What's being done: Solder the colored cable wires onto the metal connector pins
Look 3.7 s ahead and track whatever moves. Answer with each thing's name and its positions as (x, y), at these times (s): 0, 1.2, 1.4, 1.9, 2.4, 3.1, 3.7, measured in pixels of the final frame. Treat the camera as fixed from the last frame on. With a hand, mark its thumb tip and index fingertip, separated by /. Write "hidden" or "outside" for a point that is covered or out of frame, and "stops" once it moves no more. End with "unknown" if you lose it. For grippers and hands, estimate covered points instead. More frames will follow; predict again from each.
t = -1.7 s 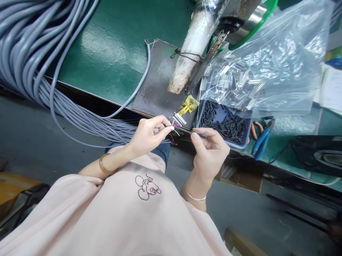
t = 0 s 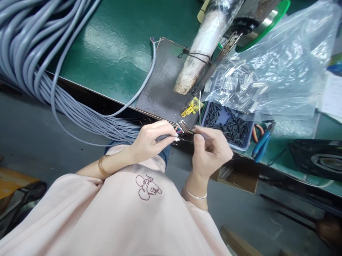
grey cable with colored wires: (167, 135) (167, 118) (166, 124) (166, 128) (165, 122) (171, 111) (170, 111)
metal multi-pin connector: (183, 127) (182, 110) (181, 113) (178, 117) (178, 113) (184, 104) (182, 104)
thin solder wire: (200, 110) (196, 106) (196, 107) (195, 109) (213, 120) (191, 105) (190, 104)
left hand: (176, 137)/(175, 140) (178, 121)/(170, 119) (179, 128)/(182, 120) (174, 127)/(175, 129) (176, 123)/(167, 122) (181, 112)/(173, 111) (179, 113)/(172, 112)
right hand: (191, 133)/(191, 128) (186, 119)/(187, 122) (187, 121)/(189, 124) (185, 123)/(187, 127) (234, 136)/(245, 128) (188, 118)/(191, 122) (185, 114)/(189, 120)

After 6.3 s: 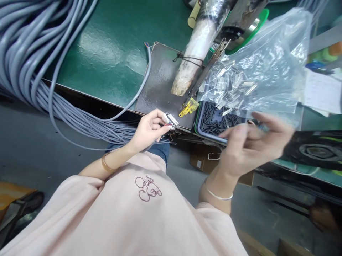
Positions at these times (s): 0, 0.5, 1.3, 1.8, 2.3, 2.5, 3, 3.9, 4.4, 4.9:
grey cable with colored wires: (162, 128) (168, 120) (166, 111) (168, 113) (168, 154) hidden hidden hidden hidden hidden
metal multi-pin connector: (172, 119) (179, 114) (181, 106) (181, 108) (180, 155) hidden hidden hidden hidden hidden
grey cable with colored wires: (148, 72) (148, 72) (148, 72) (148, 72) (148, 72) (148, 72) (137, 54) (169, 132) (171, 133) (173, 135)
metal multi-pin connector: hidden hidden hidden hidden hidden hidden (226, 110) (208, 130) (199, 120) (188, 122)
thin solder wire: (239, 117) (196, 108) (192, 103) (193, 103) (244, 112) (233, 115) (222, 97) (215, 112) (202, 103) (199, 108)
left hand: (176, 129)/(163, 124) (181, 122)/(169, 116) (177, 112)/(171, 117) (179, 114)/(170, 119) (172, 157)/(169, 157) (163, 129)/(161, 130) (128, 98)/(127, 95) (188, 135)/(180, 141) (188, 136)/(179, 133) (188, 137)/(182, 136)
right hand: (236, 122)/(243, 116) (187, 124)/(189, 126) (187, 116)/(190, 121) (186, 118)/(189, 122) (223, 122)/(221, 126) (228, 116)/(231, 122) (219, 115)/(233, 116) (213, 131)/(219, 138) (200, 128)/(199, 129) (190, 130)/(191, 128)

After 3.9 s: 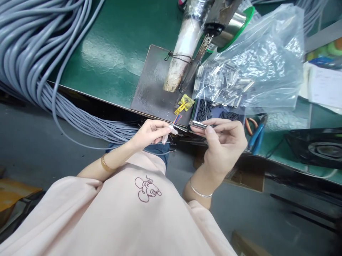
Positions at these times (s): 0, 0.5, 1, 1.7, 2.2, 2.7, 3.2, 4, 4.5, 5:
grey cable with colored wires: (165, 130) (166, 130) (168, 133) (166, 134) (163, 123) (161, 117) stops
metal multi-pin connector: (199, 125) (190, 116) (180, 117) (181, 118) (194, 115) (177, 112) (178, 108) (178, 108) (178, 105) (175, 109)
thin solder wire: (205, 107) (192, 98) (189, 103) (191, 108) (196, 105) (190, 98) (188, 98) stops
left hand: (179, 130)/(174, 137) (178, 131)/(172, 130) (179, 132)/(175, 132) (177, 139)/(173, 134) (180, 125)/(168, 124) (173, 114)/(166, 115) (174, 110)/(166, 111) (174, 111)/(165, 112) (172, 108)/(168, 110) (172, 111)/(165, 113)
right hand: (204, 126)/(211, 133) (192, 123)/(190, 124) (182, 126)/(182, 124) (181, 127)/(181, 130) (197, 126)/(193, 122) (178, 122)/(180, 125) (179, 116)/(179, 118) (179, 117)/(180, 120) (177, 113)/(178, 115) (175, 116)/(178, 121)

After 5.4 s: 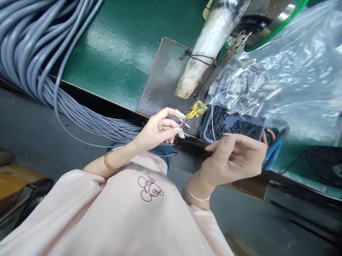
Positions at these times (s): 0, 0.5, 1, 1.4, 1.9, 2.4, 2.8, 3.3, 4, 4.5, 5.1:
grey cable with colored wires: (172, 130) (170, 137) (167, 130) (169, 133) (169, 122) (169, 118) (169, 118) (168, 120) (168, 123) (170, 134) (169, 138)
metal multi-pin connector: (184, 122) (186, 129) (174, 126) (182, 127) (186, 118) (188, 112) (187, 114) (188, 112) (188, 118) (189, 125) (187, 128)
thin solder wire: (213, 127) (199, 114) (208, 127) (197, 114) (198, 110) (199, 105) (201, 105) (199, 105) (201, 105) (212, 120) (202, 117)
left hand: (181, 133)/(180, 120) (182, 140)/(188, 131) (182, 132)/(169, 128) (187, 139)/(173, 129) (183, 126)/(170, 122) (183, 117)/(172, 117) (181, 119)/(171, 117) (182, 119)/(175, 119) (181, 123)/(173, 123) (181, 139)/(178, 124) (180, 140)/(180, 128)
right hand: (224, 134)/(219, 137) (184, 132)/(184, 138) (226, 143)/(237, 137) (185, 131)/(188, 137) (188, 126)/(190, 130) (189, 123)/(192, 128) (188, 123)/(190, 130) (189, 121)/(191, 126) (186, 124)/(190, 131) (213, 135)/(206, 138) (183, 134)/(182, 139)

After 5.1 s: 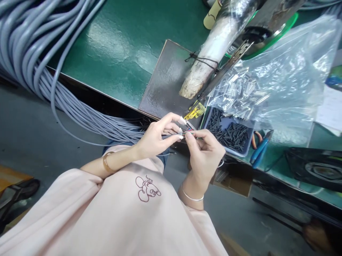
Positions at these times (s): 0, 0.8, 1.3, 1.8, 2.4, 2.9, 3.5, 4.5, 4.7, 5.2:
grey cable with colored wires: (171, 136) (172, 138) (171, 139) (173, 131) (172, 128) (174, 128) (172, 117) stops
metal multi-pin connector: (190, 127) (190, 129) (190, 129) (188, 124) (187, 121) (188, 122) (186, 110) stops
thin solder wire: (204, 117) (205, 120) (206, 130) (222, 129) (200, 114) (203, 114) (202, 107) stops
left hand: (182, 138)/(182, 126) (183, 139)/(187, 130) (181, 141)/(183, 140) (183, 134)/(174, 131) (185, 131)/(176, 127) (186, 133)/(176, 127) (184, 118)/(175, 115) stops
right hand: (185, 133)/(184, 137) (186, 136)/(186, 138) (183, 142)/(182, 145) (239, 145)/(254, 142) (189, 130)/(194, 132) (199, 129)/(203, 132) (188, 122)/(191, 127) (189, 120)/(193, 124) (189, 119)/(192, 122) (193, 121)/(194, 121)

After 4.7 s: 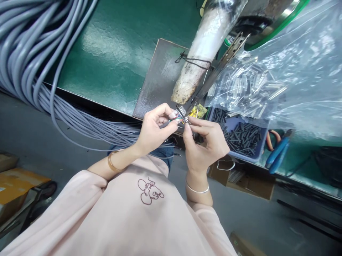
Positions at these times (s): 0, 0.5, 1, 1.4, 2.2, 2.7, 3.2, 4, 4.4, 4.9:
grey cable with colored wires: (166, 124) (166, 123) (167, 124) (169, 121) (169, 127) (169, 124) (170, 121) (164, 137) (159, 140) (163, 145)
metal multi-pin connector: (182, 114) (182, 116) (185, 120) (187, 114) (185, 122) (183, 118) (186, 114) (181, 140) (181, 143) (180, 140)
thin solder wire: (197, 111) (197, 111) (198, 112) (197, 110) (197, 116) (197, 113) (197, 111) (199, 123) (188, 122) (196, 118)
left hand: (180, 123)/(171, 121) (180, 124)/(170, 122) (180, 125)/(170, 122) (182, 121)/(172, 119) (181, 129)/(175, 125) (180, 126)/(170, 122) (182, 122)/(173, 119) (180, 142)/(169, 134) (175, 147)/(165, 137) (174, 147)/(172, 151)
right hand: (185, 125)/(188, 129) (189, 127)/(190, 128) (189, 131)/(192, 130) (187, 126)/(190, 127) (188, 131)/(191, 137) (186, 127)/(188, 133) (186, 125)/(189, 129) (178, 142)/(183, 148) (184, 137)/(190, 144) (185, 135)/(187, 141)

